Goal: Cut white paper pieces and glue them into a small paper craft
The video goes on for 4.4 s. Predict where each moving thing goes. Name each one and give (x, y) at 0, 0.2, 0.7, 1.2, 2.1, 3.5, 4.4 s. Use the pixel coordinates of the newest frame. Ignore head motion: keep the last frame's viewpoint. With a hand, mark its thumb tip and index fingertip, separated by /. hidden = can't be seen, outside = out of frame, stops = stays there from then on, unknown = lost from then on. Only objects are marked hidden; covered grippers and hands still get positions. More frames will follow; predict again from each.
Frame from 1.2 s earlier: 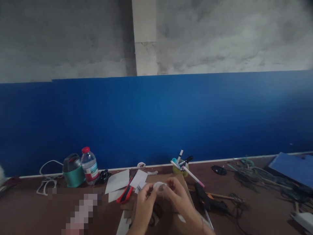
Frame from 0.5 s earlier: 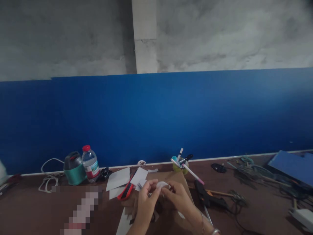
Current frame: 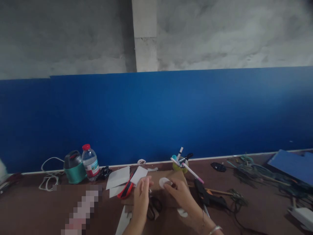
white oval paper piece with dark spot: (164, 182) (164, 191) stops
black-handled scissors: (153, 206) (153, 206) (153, 206) (152, 205) (175, 170) (169, 182) (172, 179)
left hand: (148, 177)/(151, 179) (146, 177)/(149, 178) (138, 176)/(142, 175) (138, 177)/(140, 176) (147, 203)/(152, 191) (158, 189)/(156, 176) unknown
right hand: (164, 185)/(166, 189) (165, 193)/(168, 196) (169, 187)/(167, 185) (155, 213)/(152, 205) (171, 178)/(171, 168) (161, 186)/(164, 178) (164, 183)/(167, 175)

